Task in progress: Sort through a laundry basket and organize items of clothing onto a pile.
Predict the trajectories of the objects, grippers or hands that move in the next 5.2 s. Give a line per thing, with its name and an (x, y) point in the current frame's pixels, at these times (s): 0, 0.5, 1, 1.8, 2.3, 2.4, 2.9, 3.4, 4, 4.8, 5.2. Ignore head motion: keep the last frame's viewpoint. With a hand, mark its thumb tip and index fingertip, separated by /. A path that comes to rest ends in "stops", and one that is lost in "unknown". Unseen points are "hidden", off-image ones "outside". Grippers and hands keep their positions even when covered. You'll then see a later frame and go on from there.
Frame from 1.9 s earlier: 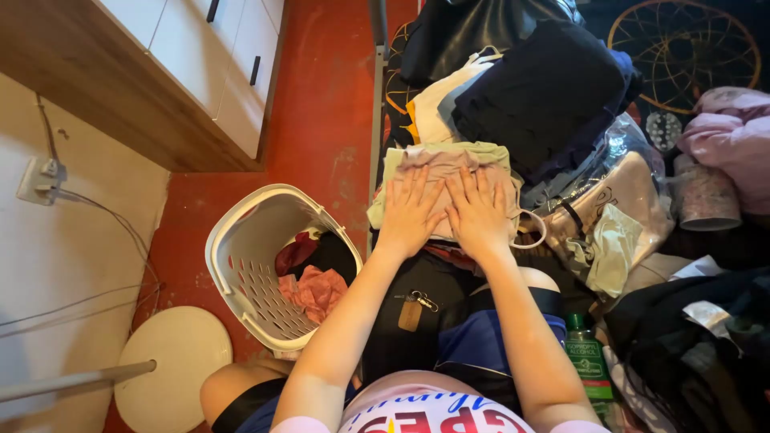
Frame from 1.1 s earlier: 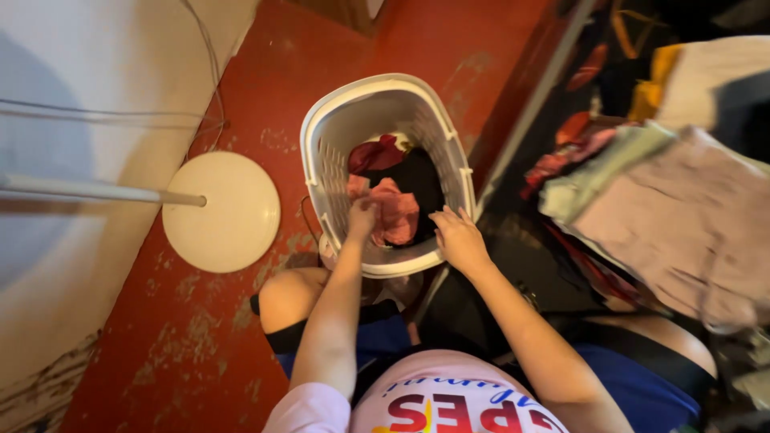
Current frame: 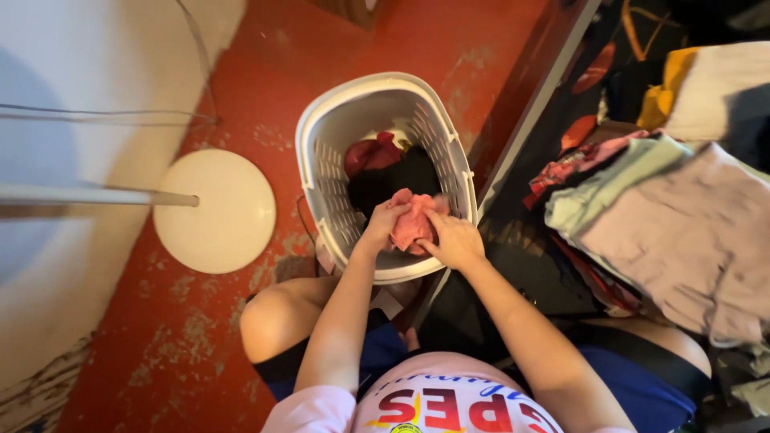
pink camisole top: (414, 221) (427, 267) (436, 315) (451, 349) (453, 392) (464, 388) (503, 388) (525, 426) outside (573, 418) (493, 393)
left hand: (407, 205)/(409, 197) (396, 260)/(398, 254) (362, 251)/(371, 244) (327, 250)/(324, 244) (305, 279)/(296, 277) (323, 277)/(317, 271) (365, 294)/(352, 282) (365, 366)/(374, 358) (442, 424)/(447, 405) (388, 353)/(386, 321) (295, 257)/(286, 253)
right hand: (421, 243)/(428, 212) (464, 246)/(466, 228) (541, 265)/(554, 252) (573, 275)/(568, 259) (611, 283)/(595, 263) (649, 287)/(641, 259) (752, 336)/(756, 318) outside outside outside (708, 337)/(726, 320)

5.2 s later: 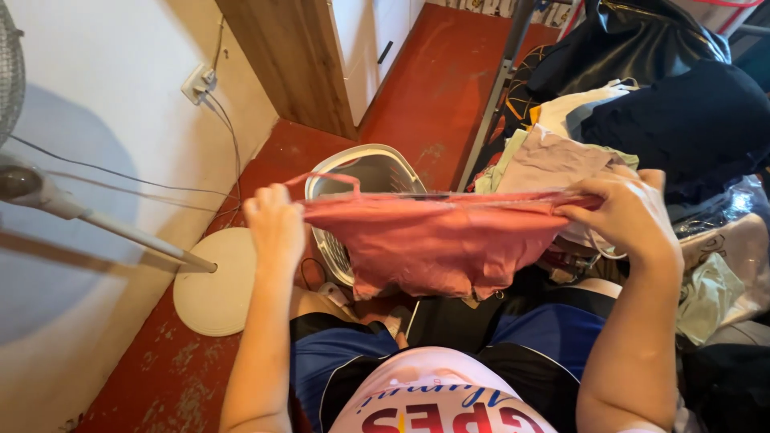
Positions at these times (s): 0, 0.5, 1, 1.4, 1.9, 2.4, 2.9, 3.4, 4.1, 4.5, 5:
pink camisole top: (436, 241) (432, 272) (417, 255) (405, 245) (384, 230) (388, 228) (448, 329) (522, 279) (552, 217) (587, 144) (560, 190)
left hand: (306, 216)/(301, 209) (286, 251)/(273, 250) (346, 242)/(365, 228) (333, 221)/(343, 212) (301, 208)/(309, 195) (277, 209)/(277, 188) (348, 211)/(347, 200) (505, 242)/(480, 206) (520, 208)/(521, 134) (539, 154)/(567, 115) (521, 173)/(529, 139)
right hand: (565, 214)/(568, 199) (588, 256)/(565, 247) (472, 248)/(456, 241) (499, 216)/(467, 215) (479, 231)/(459, 214) (501, 202)/(498, 185) (571, 242)/(557, 226) (522, 216)/(482, 199) (586, 225)/(585, 196) (620, 189)/(617, 176) (611, 208)/(622, 198)

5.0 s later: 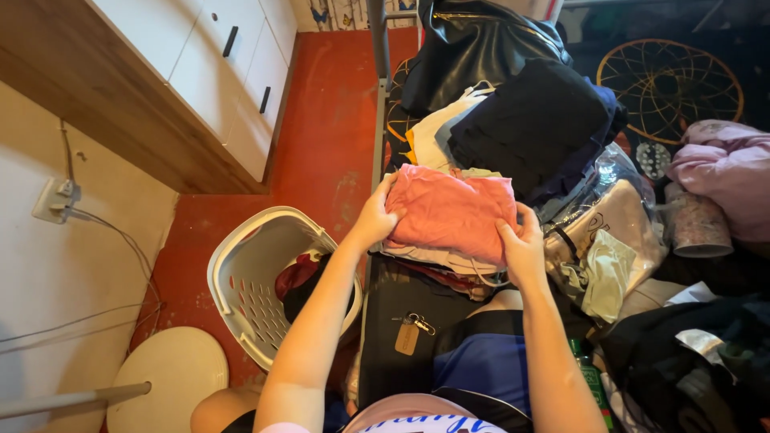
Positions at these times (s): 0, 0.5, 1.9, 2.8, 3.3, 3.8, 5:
pink camisole top: (451, 213) (442, 217) (426, 235) (436, 214) (464, 182) (505, 100) (534, 88)
left hand: (407, 211)/(403, 174) (448, 227)/(447, 191) (272, 298)/(267, 285) (428, 278)/(446, 275) (442, 191)/(470, 183) (504, 119)/(521, 104) (491, 185)/(480, 148)
right hand: (499, 219)/(507, 203) (458, 223)/(455, 190) (337, 317)/(328, 297) (460, 259)/(453, 236) (516, 232)/(531, 199) (579, 87)/(576, 73) (502, 125)/(500, 108)

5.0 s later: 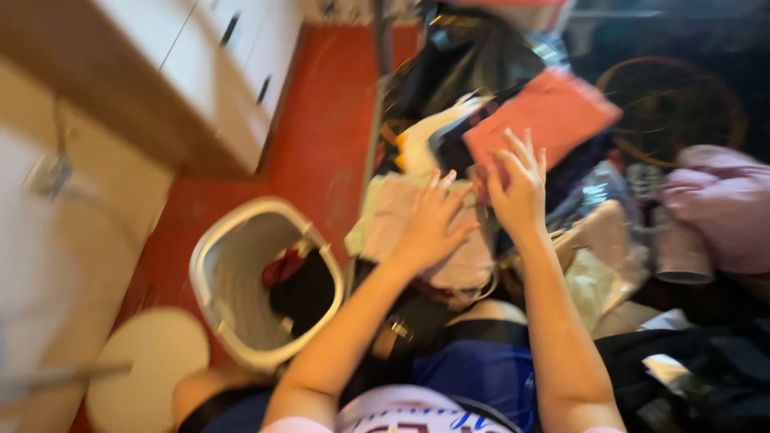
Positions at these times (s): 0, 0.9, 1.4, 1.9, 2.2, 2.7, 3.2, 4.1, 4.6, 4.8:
black shorts: (306, 292) (306, 292) (306, 292) (291, 297) (262, 286) (232, 314) (274, 282) (234, 302) (230, 345) (195, 362)
left hand: (475, 228)/(468, 189) (299, 313)/(294, 310) (325, 314)/(303, 292) (333, 329)/(331, 319) (277, 285)/(269, 275) (297, 331)/(288, 313) (324, 355)/(325, 340) (277, 281)/(267, 262) (221, 297)/(250, 281) (228, 312)/(217, 269)
right hand: (491, 169)/(491, 151) (320, 298)/(312, 290) (323, 293)/(313, 284) (315, 292)/(306, 283) (315, 294)/(304, 281) (323, 282)/(306, 284) (354, 245)/(323, 230) (287, 277)/(323, 231) (248, 278)/(251, 244) (243, 324)/(202, 270)

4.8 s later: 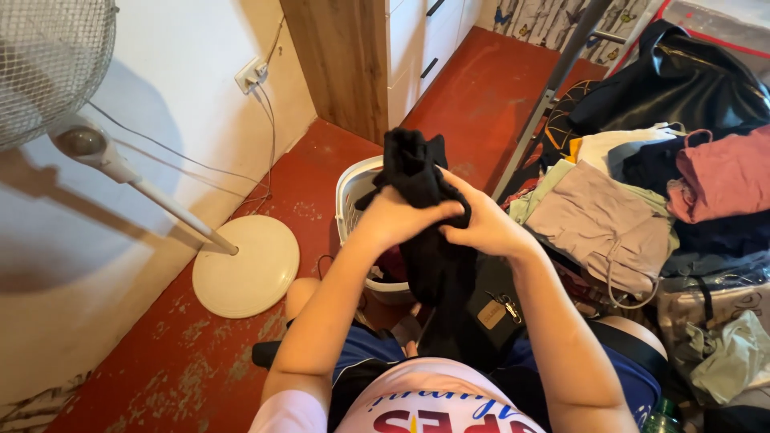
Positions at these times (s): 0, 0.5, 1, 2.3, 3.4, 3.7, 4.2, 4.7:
black shorts: (433, 235) (445, 167) (435, 174) (419, 146) (441, 228) (453, 226) (544, 232) (702, 293)
left hand: (460, 210)/(438, 177) (376, 122)/(382, 109) (361, 103)/(357, 92) (427, 93)/(418, 50) (405, 174)/(426, 182) (392, 156)/(415, 167) (506, 215)/(516, 163) (715, 239)/(731, 156)
right hand: (446, 231)/(432, 171) (532, 119)/(527, 98) (518, 126)/(524, 98) (450, 131)/(489, 70) (518, 210)/(465, 210) (519, 228)/(509, 206) (581, 289)/(642, 184) outside

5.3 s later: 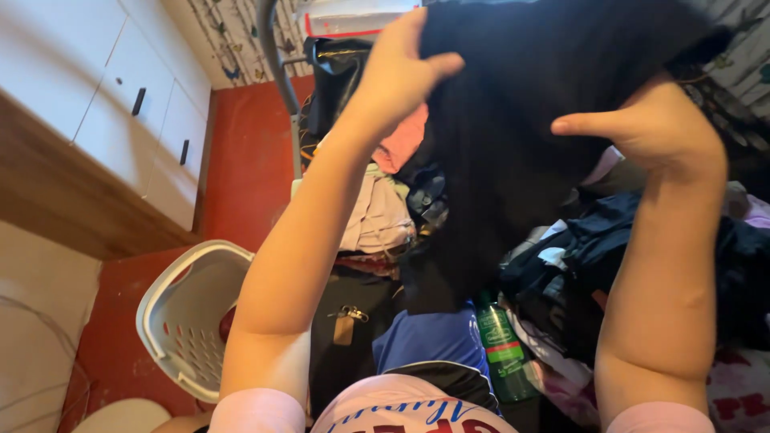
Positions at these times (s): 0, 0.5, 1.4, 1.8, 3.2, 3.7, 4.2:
black shorts: (523, 132) (522, 133) (436, 356) (402, 387) (444, 313) (426, 324) (527, 285)
left hand: (462, 65)/(447, 15) (469, 66)/outside (331, 423)/(343, 415) outside (398, 290)/(410, 283) (404, 299)/(398, 294) (521, 266)/(530, 254)
right hand: (575, 105)/(582, 63) (566, 89)/(573, 53) outside outside (490, 284)/(493, 265) (454, 303)/(473, 295) (545, 320)/(541, 289)

